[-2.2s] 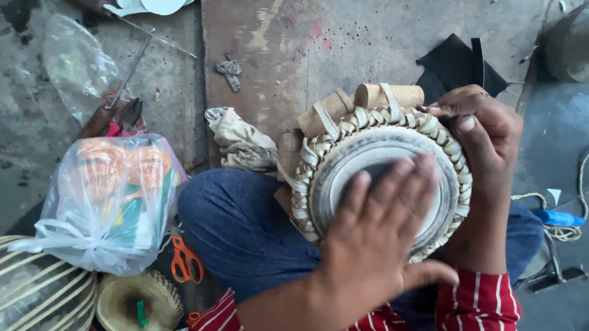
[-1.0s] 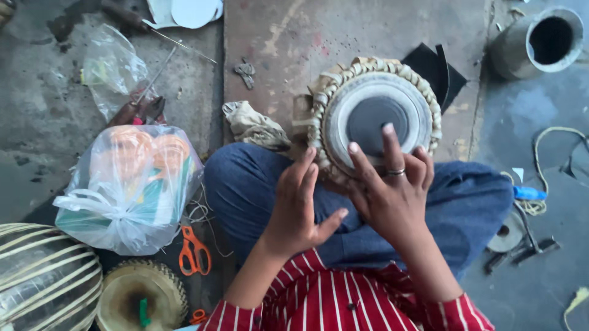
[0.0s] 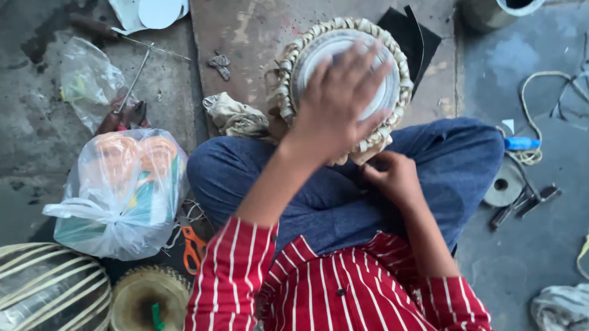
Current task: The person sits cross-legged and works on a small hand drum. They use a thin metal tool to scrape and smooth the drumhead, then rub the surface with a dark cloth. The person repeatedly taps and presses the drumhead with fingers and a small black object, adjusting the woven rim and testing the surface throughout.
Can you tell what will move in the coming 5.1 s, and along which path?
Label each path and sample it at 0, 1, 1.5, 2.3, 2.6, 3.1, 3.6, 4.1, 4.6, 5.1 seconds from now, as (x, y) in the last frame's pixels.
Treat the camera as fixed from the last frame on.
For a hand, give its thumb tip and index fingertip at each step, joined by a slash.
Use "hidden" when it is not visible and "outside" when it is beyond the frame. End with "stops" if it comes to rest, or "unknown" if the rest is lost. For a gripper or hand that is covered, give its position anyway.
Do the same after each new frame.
small hand drum with woven rim: (342, 87) (340, 90) (347, 87) (355, 87) (351, 84) (352, 84) (354, 86) stops
smooth black polishing stone: (375, 167) (467, 155) (487, 127) (374, 128) (327, 128) (350, 91) (376, 51) (399, 16) (410, 32) (408, 31)
left hand: (383, 116)/(385, 62) (412, 108)/(426, 44) (316, 80)/(294, 29) (302, 96)/(293, 59) (305, 104)/(293, 56) (295, 89)/(288, 51) (301, 88)/(295, 50) (308, 86)/(300, 48) (307, 89)/(300, 49) (306, 91)/(293, 53)
right hand: (359, 171)/(367, 160) (460, 148)/(471, 155) (474, 121)/(478, 105) (320, 96)/(319, 62) (317, 114)/(311, 83) (331, 89)/(331, 52) (354, 59)/(364, 13) (367, 37)/outside (379, 47)/outside (377, 42)/outside

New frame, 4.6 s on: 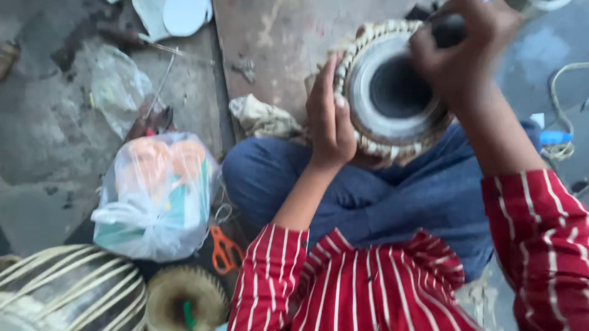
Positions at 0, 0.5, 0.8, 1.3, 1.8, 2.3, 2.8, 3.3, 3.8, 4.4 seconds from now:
small hand drum with woven rim: (396, 90) (395, 90) (390, 89) (391, 85) (390, 84) (391, 82) (385, 83) (378, 100) (388, 111) (385, 103)
smooth black polishing stone: (447, 31) (445, 30) (413, 49) (444, 13) (460, 20) (444, 3) (393, 108) (381, 90) (435, 35) (416, 81)
left hand: (340, 92)/(332, 52) (339, 94)/(325, 56) (339, 91)/(319, 51) (336, 90)/(321, 51) (336, 90)/(316, 53) (336, 90)/(320, 55) (328, 95)/(301, 62) (354, 54)/(369, 38) (363, 49)/(377, 39) (362, 40)/(375, 26)
right hand: (411, 47)/outside (409, 42)/outside (386, 61)/(404, 11) (406, 27)/outside (419, 25)/outside (402, 23)/outside (375, 103)/(396, 47) (361, 91)/(364, 56) (410, 45)/(429, 2) (395, 84)/(406, 53)

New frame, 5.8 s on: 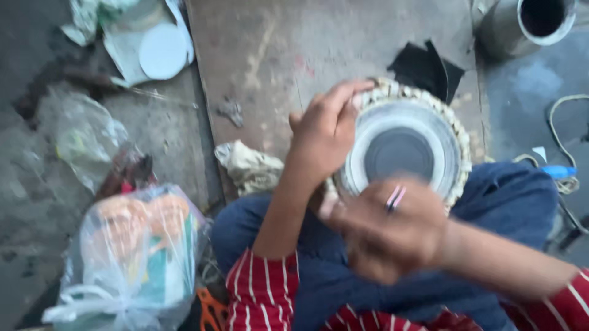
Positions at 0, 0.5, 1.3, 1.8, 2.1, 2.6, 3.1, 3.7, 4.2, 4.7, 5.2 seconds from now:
small hand drum with woven rim: (398, 152) (395, 155) (391, 149) (387, 142) (394, 140) (404, 146) (403, 156) (401, 150) (400, 147) (402, 156) (403, 156)
smooth black polishing stone: hidden hidden (426, 93) (391, 195) (442, 99) hidden hidden hidden hidden hidden (450, 93)
left hand: (355, 101)/(371, 80) (350, 101)/(366, 81) (348, 88)/(361, 71) (345, 80)/(355, 66) (372, 90)/(360, 63) (370, 99)/(385, 70) (359, 109)/(370, 77) (349, 116)/(362, 84) (351, 110)/(360, 79) (349, 113)/(360, 87) (351, 111)/(362, 86)
right hand: (361, 220)/(361, 204) (369, 164)/(380, 142) (389, 110)/(410, 90) (363, 196)/(378, 173) (407, 112)/(411, 92) (359, 235)/(368, 218) (400, 139)/(416, 121) (367, 218)/(372, 204) (380, 193)/(384, 178) (394, 167)/(398, 151) (419, 110)/(424, 90)

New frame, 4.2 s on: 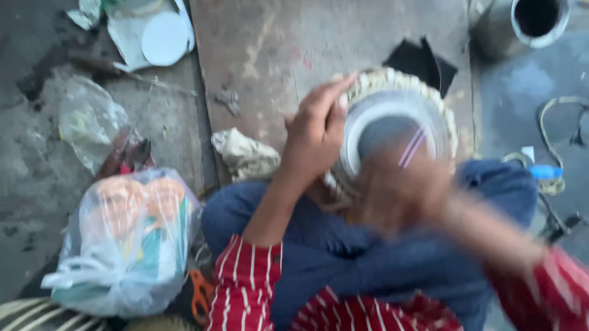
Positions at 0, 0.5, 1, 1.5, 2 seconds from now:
small hand drum with woven rim: (388, 140) (389, 148) (391, 148) (379, 135) (369, 116)
smooth black polishing stone: hidden hidden (437, 88) (411, 100) (369, 161)
left hand: (343, 102)/(353, 72) (341, 105)/(352, 80) (343, 103)/(354, 79) (334, 90)/(345, 67) (327, 87)/(336, 64)
right hand: (367, 183)/(370, 168) (381, 159)/(385, 142) (407, 104)/(413, 85) (377, 128)/(372, 112) (358, 156)/(360, 142)

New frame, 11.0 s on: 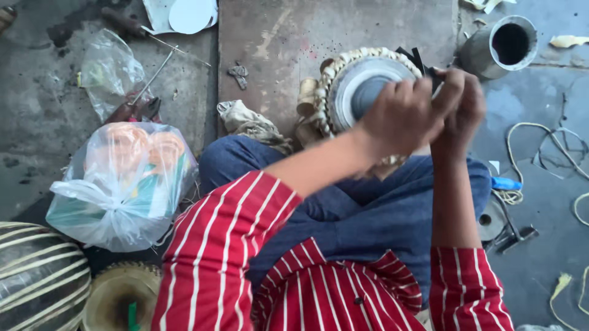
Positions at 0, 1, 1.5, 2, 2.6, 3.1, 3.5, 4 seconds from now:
small hand drum with woven rim: (370, 106) (382, 122) (385, 119) (387, 114) (378, 120) (381, 121) (382, 119) (382, 111)
smooth black polishing stone: hidden hidden hidden (376, 174) (432, 84) (436, 84) (370, 189) (362, 173)
left hand: (437, 97)/(452, 55) (324, 117)/(316, 78) (327, 116)/(312, 80) (332, 124)/(312, 93) (332, 133)/(310, 107) (332, 134)/(313, 108) (332, 137)/(311, 110) (327, 130)/(311, 105)
right hand: (446, 84)/(443, 70) (371, 108)/(384, 102) (370, 130)/(380, 123) (361, 162)/(366, 153) (386, 105)/(394, 92) (385, 112)/(389, 96) (360, 173)/(356, 160) (362, 167)/(355, 153)

